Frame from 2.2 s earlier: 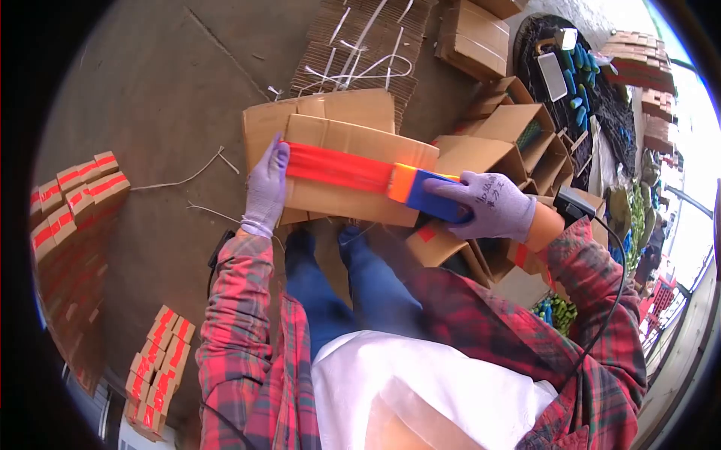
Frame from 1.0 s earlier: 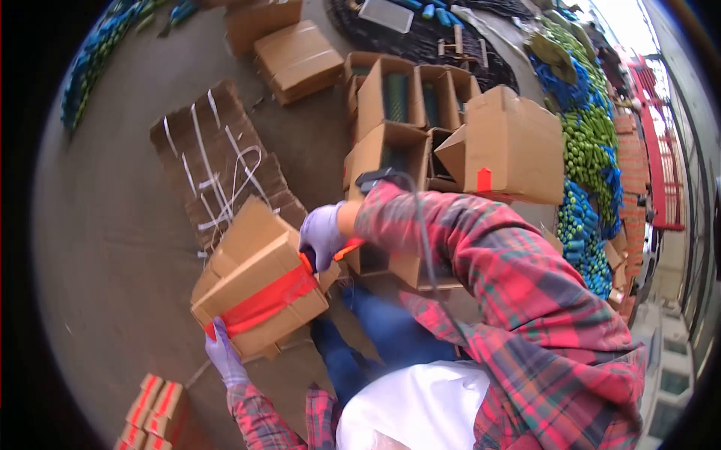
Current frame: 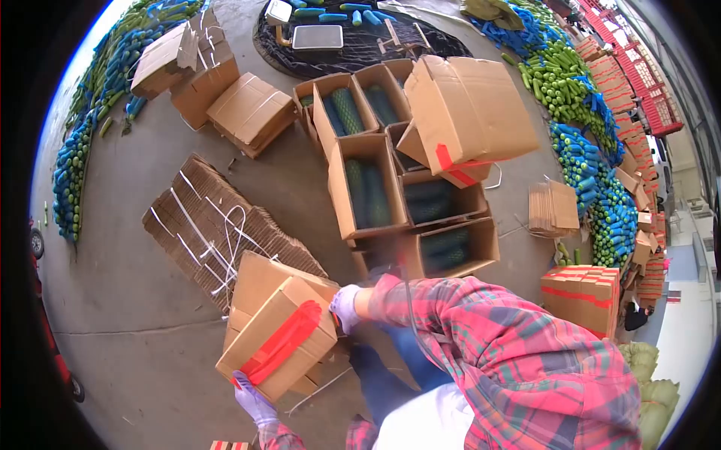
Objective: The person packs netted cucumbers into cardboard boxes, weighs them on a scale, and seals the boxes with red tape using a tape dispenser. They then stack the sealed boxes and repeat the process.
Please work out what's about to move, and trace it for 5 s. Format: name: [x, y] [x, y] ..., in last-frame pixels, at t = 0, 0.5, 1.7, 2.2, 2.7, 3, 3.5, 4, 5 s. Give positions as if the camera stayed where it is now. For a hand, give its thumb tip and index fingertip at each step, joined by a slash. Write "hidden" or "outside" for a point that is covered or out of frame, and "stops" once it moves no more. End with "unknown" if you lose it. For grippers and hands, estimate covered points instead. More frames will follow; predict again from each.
blue and orange tape dispenser with red tape: [376, 279] [437, 267] [336, 283] [319, 311] [281, 283] [227, 305] [299, 269] [266, 358] [300, 341]
cardboard box with red tape: [279, 340] [304, 144] [438, 129] stops
cardboard box: [261, 283] [261, 283] [261, 283] [308, 331] [291, 324] [292, 344] [301, 317] [308, 336] [301, 313]
left hand: [234, 372]/[245, 367] [220, 300]/[215, 274] [281, 377]/[275, 389] [322, 416]/[282, 405] [254, 413]/[241, 402] [231, 402]/[230, 399] [270, 382]/[223, 361] [307, 408]/[280, 391] [284, 352]/[252, 333]
right hand: [349, 329]/[350, 319] [446, 292]/[440, 256] [340, 273]/[333, 255] [315, 300]/[310, 286] [302, 261]/[289, 272] [245, 276]/[238, 285] [315, 283]/[295, 243] [301, 358]/[261, 333] [338, 351]/[291, 326]

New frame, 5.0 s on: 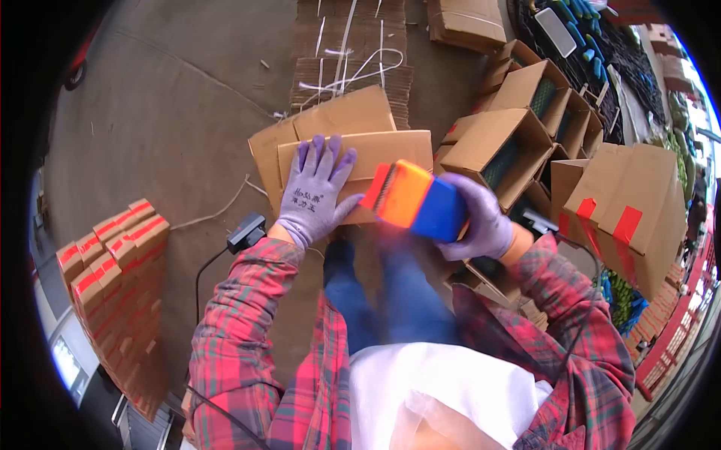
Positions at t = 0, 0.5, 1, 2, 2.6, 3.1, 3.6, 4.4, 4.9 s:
blue and orange tape dispenser with red tape: [417, 202] [420, 164] [377, 193] [322, 197] [410, 187] [493, 175] [460, 167] [449, 177] [459, 185]
cardboard box: [355, 174] [357, 179] [358, 174] [379, 174] [369, 180] [367, 184] [359, 185] [355, 177] [381, 175]
left hand: [355, 191]/[349, 146] [329, 157]/[298, 123] [321, 152]/[288, 124] [293, 180]/[295, 181] [292, 170]/[285, 166] [292, 172]/[289, 169] [288, 173]/[297, 172] [388, 152]/[372, 110] [413, 133]/[400, 121]
right hand: [434, 244]/[432, 184] [443, 217]/[433, 142] [422, 211]/[386, 162] [371, 219]/[319, 185] [455, 211]/[413, 176] [520, 196]/[496, 168] [464, 178]/[438, 162] [418, 198]/[411, 186] [451, 207]/[469, 180]

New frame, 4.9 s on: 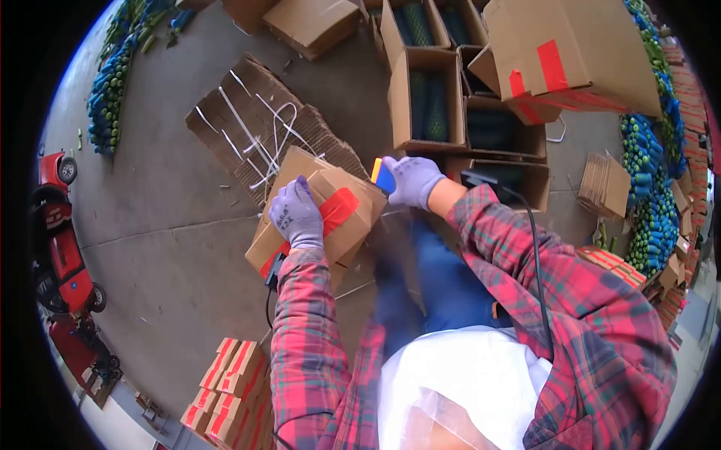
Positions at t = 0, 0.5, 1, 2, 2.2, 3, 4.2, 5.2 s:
blue and orange tape dispenser with red tape: [384, 177] [407, 209] [433, 228] [529, 217] [552, 203] [478, 229] [306, 220] [306, 220]
cardboard box with red tape: [569, 54] [569, 54] [569, 54] [569, 54] [569, 54] [569, 54] [590, 46] [617, 189]
cardboard box: [327, 219] [318, 238] [315, 230] [495, 236] [522, 206] [557, 192] stops
left hand: [309, 182]/[299, 180] [352, 182]/[339, 171] [258, 240]/[233, 241] [442, 263]/[419, 242] [483, 241]/[471, 210] [511, 268]/[495, 238] unknown
right hand: [390, 200]/[392, 163] [416, 237]/[420, 207] [434, 267]/[453, 229] [532, 238]/[534, 226] [549, 220]/[552, 210] [509, 284]/[527, 238] [541, 197]/[544, 188] [686, 200]/[659, 156]

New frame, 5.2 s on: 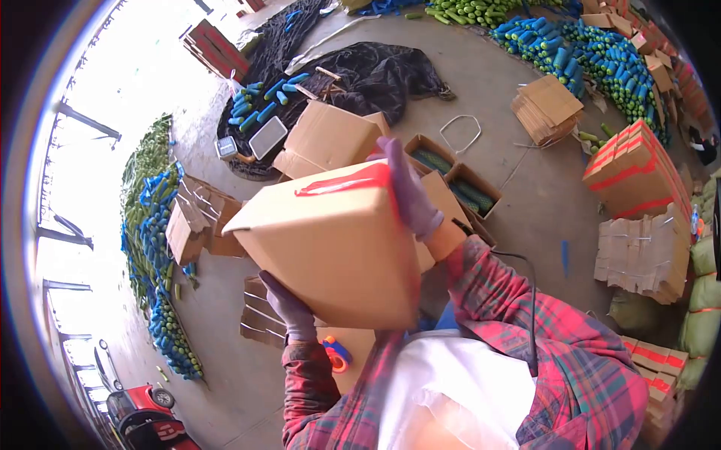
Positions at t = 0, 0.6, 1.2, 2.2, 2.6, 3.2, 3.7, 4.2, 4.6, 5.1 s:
cardboard box with red tape: [332, 247] [342, 317] [350, 270] [449, 229] [429, 238] [423, 242] stops
cardboard box with red tape: [324, 141] [324, 141] [324, 141] [333, 145] [331, 145] [371, 129] [374, 247] [443, 193] [419, 224] [520, 144]
cardboard box with red tape: [375, 126] [375, 126] [375, 126] [375, 126] [375, 126] [375, 126] [375, 126] [375, 126] [375, 126] [359, 147]
left hand: [261, 274]/[277, 262] [307, 295]/[330, 281] [310, 276]/[329, 266] [336, 182]/[313, 174] [341, 170]/[311, 154] [273, 196]/[313, 180] [238, 245]/[256, 188] [301, 318]/[326, 239] [342, 244]/[350, 203] [322, 173]/[321, 174]
right hand: [404, 140]/[371, 154] [341, 251]/[343, 256] [275, 393]/[267, 363] [485, 221]/[492, 230] [477, 208]/[478, 215] [485, 105]/[461, 94] [463, 232]/[448, 212] [536, 215]/[528, 199] [534, 209]/[528, 195] [593, 181]/[580, 174]

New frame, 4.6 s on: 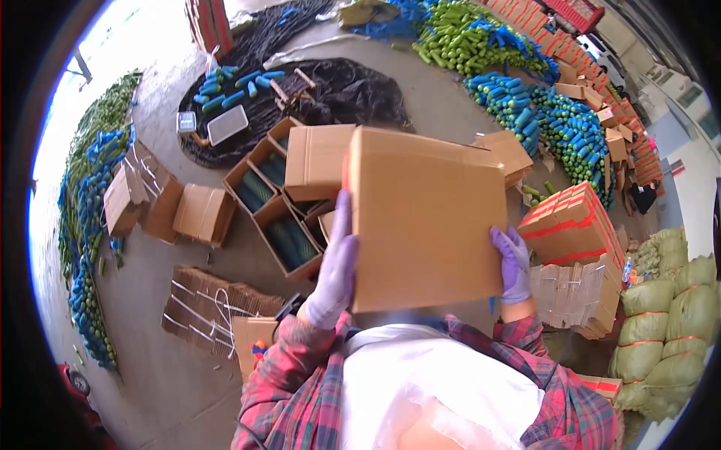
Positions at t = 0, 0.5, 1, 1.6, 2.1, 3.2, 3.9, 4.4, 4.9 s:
cardboard box with red tape: [331, 225] [331, 225] [331, 225] [331, 225] [331, 225] [380, 220] [369, 241] [357, 248] [396, 264]
cardboard box: [388, 250] [388, 250] hidden hidden hidden [415, 233] [405, 227] [397, 230] [385, 207]
cardboard box with red tape: [426, 219] [486, 179] [470, 179] [443, 207] [443, 207] [437, 183] [412, 184] [384, 186] [344, 213]
cardboard box with red tape: [319, 162] [328, 156] [299, 148] [316, 140] [273, 163] [389, 160] [368, 164] [327, 149] [239, 151]
left hand: [351, 225]/[352, 193] [291, 169]/[287, 170] [262, 155]/[264, 166] [220, 172]/[252, 171] [184, 210]/[181, 191] [428, 228]/[401, 198] [409, 251]/[399, 216] [380, 234]/[359, 212] [309, 247]/[283, 239]
right hand: [501, 229]/[495, 219] [541, 221]/[530, 214] [524, 214]/[512, 210] [502, 165]/[545, 120] [404, 431]/[383, 354] [416, 226]/[409, 228] [412, 233]/[406, 230] [395, 243]/[401, 228] [400, 174]/[398, 169]

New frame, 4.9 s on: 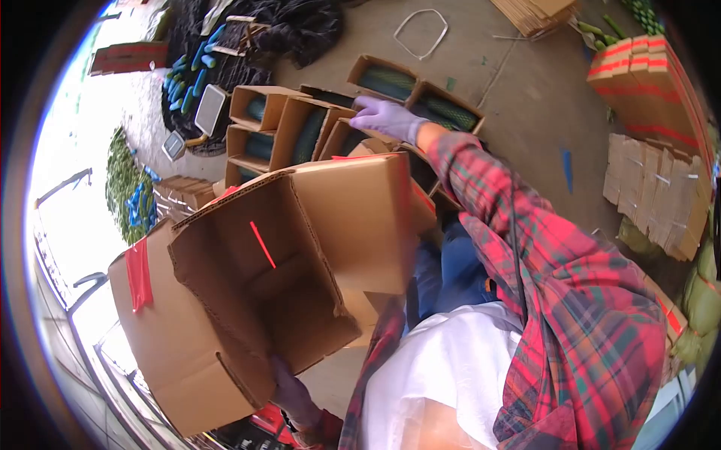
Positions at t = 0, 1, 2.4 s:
cardboard box with red tape: [421, 211] [446, 222] [630, 78]
cardboard box: [377, 152] [434, 182] hidden
cardboard box with red tape: [299, 253] [333, 315] outside
cardboard box with red tape: [175, 337] [264, 294] hidden
left hand: [267, 358]/[250, 351] [307, 345]/[303, 327] outside
right hand: [357, 130]/[362, 105] [492, 282]/[487, 244] [681, 89]/[675, 80]

